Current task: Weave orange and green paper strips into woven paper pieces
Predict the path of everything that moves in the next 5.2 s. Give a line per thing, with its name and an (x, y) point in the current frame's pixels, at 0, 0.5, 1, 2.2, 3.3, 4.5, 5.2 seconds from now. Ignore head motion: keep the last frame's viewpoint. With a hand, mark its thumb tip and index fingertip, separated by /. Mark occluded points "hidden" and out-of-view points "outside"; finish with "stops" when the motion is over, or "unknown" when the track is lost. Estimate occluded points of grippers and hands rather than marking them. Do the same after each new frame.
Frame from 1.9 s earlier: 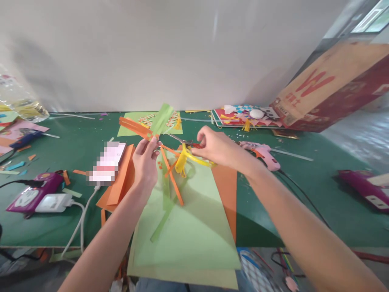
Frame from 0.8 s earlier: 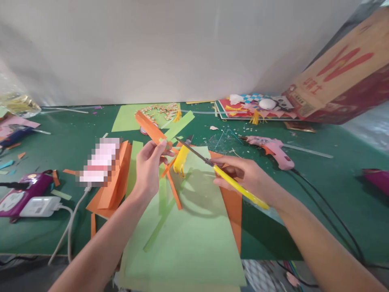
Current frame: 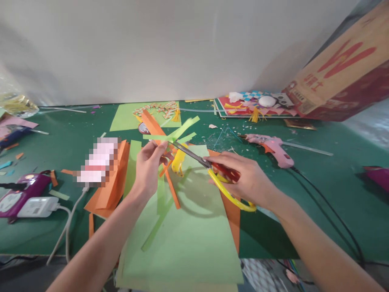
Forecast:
scissors with red and yellow handles: (211, 166) (211, 162) (210, 162) (211, 159) (244, 148) (219, 161) (216, 166)
woven orange and green paper strips: (168, 140) (171, 142) (175, 145) (174, 144) (191, 163) (174, 146) (176, 147)
left hand: (169, 142)/(167, 150) (174, 146)/(175, 149) (182, 148)/(181, 150) (183, 146)/(178, 149) (194, 159)/(192, 147) (172, 141)/(162, 141) (175, 142)/(165, 143)
right hand: (210, 178)/(201, 163) (215, 169)/(205, 156) (216, 169)/(206, 157) (218, 166)/(210, 154) (226, 155)/(236, 145) (214, 167)/(216, 159) (207, 174)/(210, 165)

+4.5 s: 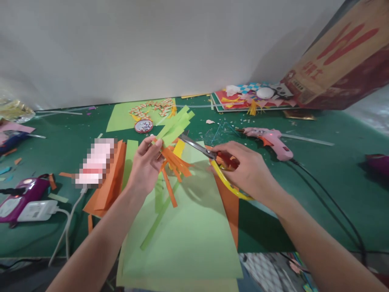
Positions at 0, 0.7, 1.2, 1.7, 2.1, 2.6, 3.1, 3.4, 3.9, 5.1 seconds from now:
scissors with red and yellow handles: (214, 158) (211, 163) (211, 167) (213, 167) (213, 169) (213, 168) (213, 168) (213, 169) (211, 169) (237, 142)
woven orange and green paper strips: (167, 145) (169, 146) (180, 150) (181, 152) (182, 156) (183, 153) (183, 153) (183, 154) (183, 152) (184, 150)
left hand: (164, 140)/(155, 140) (167, 141)/(158, 142) (177, 148)/(168, 148) (183, 149)/(177, 153) (184, 153)/(178, 157) (182, 153)/(180, 156) (181, 154)/(179, 158) (184, 153)/(181, 158) (184, 150)/(179, 158) (186, 150)/(178, 151)
right hand: (209, 165)/(211, 156) (202, 172)/(205, 163) (200, 177)/(205, 169) (204, 180)/(207, 171) (203, 183)/(207, 174) (204, 180)/(210, 173) (205, 179)/(209, 174) (205, 180)/(208, 173) (202, 178)/(207, 173) (238, 142)/(224, 139)

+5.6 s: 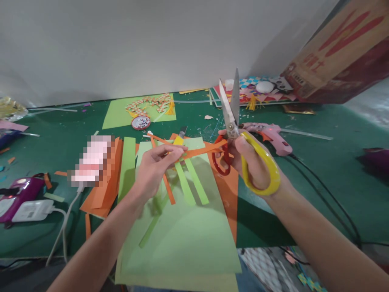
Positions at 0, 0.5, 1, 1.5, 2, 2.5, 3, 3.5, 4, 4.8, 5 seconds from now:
scissors with red and yellow handles: (235, 136) (238, 134) (212, 157) (210, 161) (211, 163) (211, 166) (214, 162) (212, 164) stops
woven orange and green paper strips: (185, 155) (180, 158) (170, 149) (165, 146) (171, 144) (177, 150) (181, 150) stops
left hand: (183, 148)/(183, 154) (182, 153)/(176, 142) (170, 142)/(162, 137) (166, 144)/(157, 130) (171, 146)/(159, 132) (181, 151)/(165, 149) (184, 153)/(168, 149) (180, 149)/(164, 148) (182, 151)/(166, 149) stops
right hand: (236, 136)/(220, 136) (230, 136)/(226, 134) (206, 164)/(205, 154) (204, 168)/(203, 158) (202, 174)/(203, 164) (201, 180)/(201, 171) (204, 174)/(204, 166) (204, 174)/(204, 169) (203, 174)/(205, 173) (202, 177)/(209, 175) (201, 178)/(209, 174)

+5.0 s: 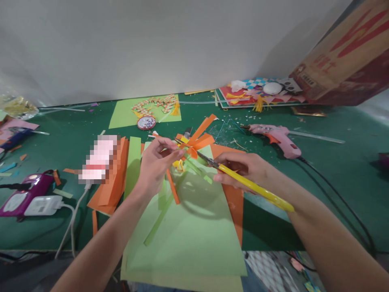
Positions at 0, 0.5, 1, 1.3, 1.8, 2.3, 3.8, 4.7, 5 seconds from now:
scissors with red and yellow handles: (218, 165) (218, 166) (217, 167) (216, 166) (221, 158) (243, 139) (232, 164) stops
woven orange and green paper strips: (190, 147) (189, 148) (188, 148) (187, 149) (186, 151) (177, 145) (183, 150) stops
left hand: (190, 151)/(174, 148) (191, 151)/(175, 148) (189, 153)/(174, 148) (189, 153)/(174, 148) (186, 150)/(174, 149) (180, 144)/(175, 148) (187, 153)/(176, 141) (188, 154)/(179, 141) (188, 154)/(180, 141)
right hand: (209, 178)/(216, 174) (208, 178)/(217, 175) (207, 178)/(212, 174) (207, 178)/(211, 174) (209, 168)/(216, 163) (238, 139)/(232, 140) (223, 177)/(224, 167) stops

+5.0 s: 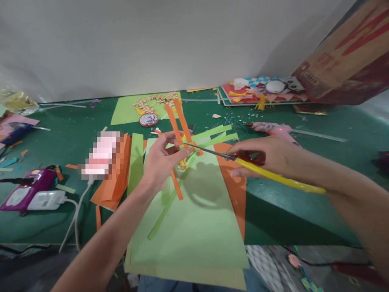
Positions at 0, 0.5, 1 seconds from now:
scissors with red and yellow handles: (235, 159) (237, 158) (254, 149)
woven orange and green paper strips: (187, 145) (186, 144) (181, 139)
right hand: (226, 170)/(226, 162) (228, 170)/(227, 161) (240, 154)/(240, 156)

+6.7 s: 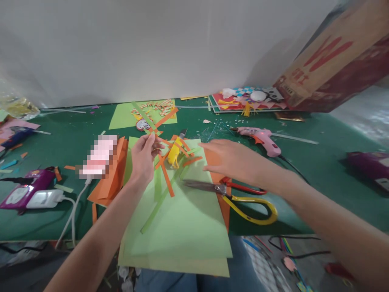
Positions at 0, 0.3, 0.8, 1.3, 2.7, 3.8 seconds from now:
woven orange and green paper strips: (155, 131) (150, 130) (151, 130) (151, 130) (136, 129) (170, 137)
left hand: (156, 132)/(156, 140) (153, 132)/(152, 138) (154, 132)/(152, 139) (155, 131)/(153, 139) (138, 133)/(136, 138) (164, 141)/(168, 141)
right hand: (205, 168)/(197, 155) (184, 160)/(180, 146) (199, 160)/(184, 159) (195, 157)/(189, 160) (158, 129)/(159, 130) (181, 144)/(176, 138)

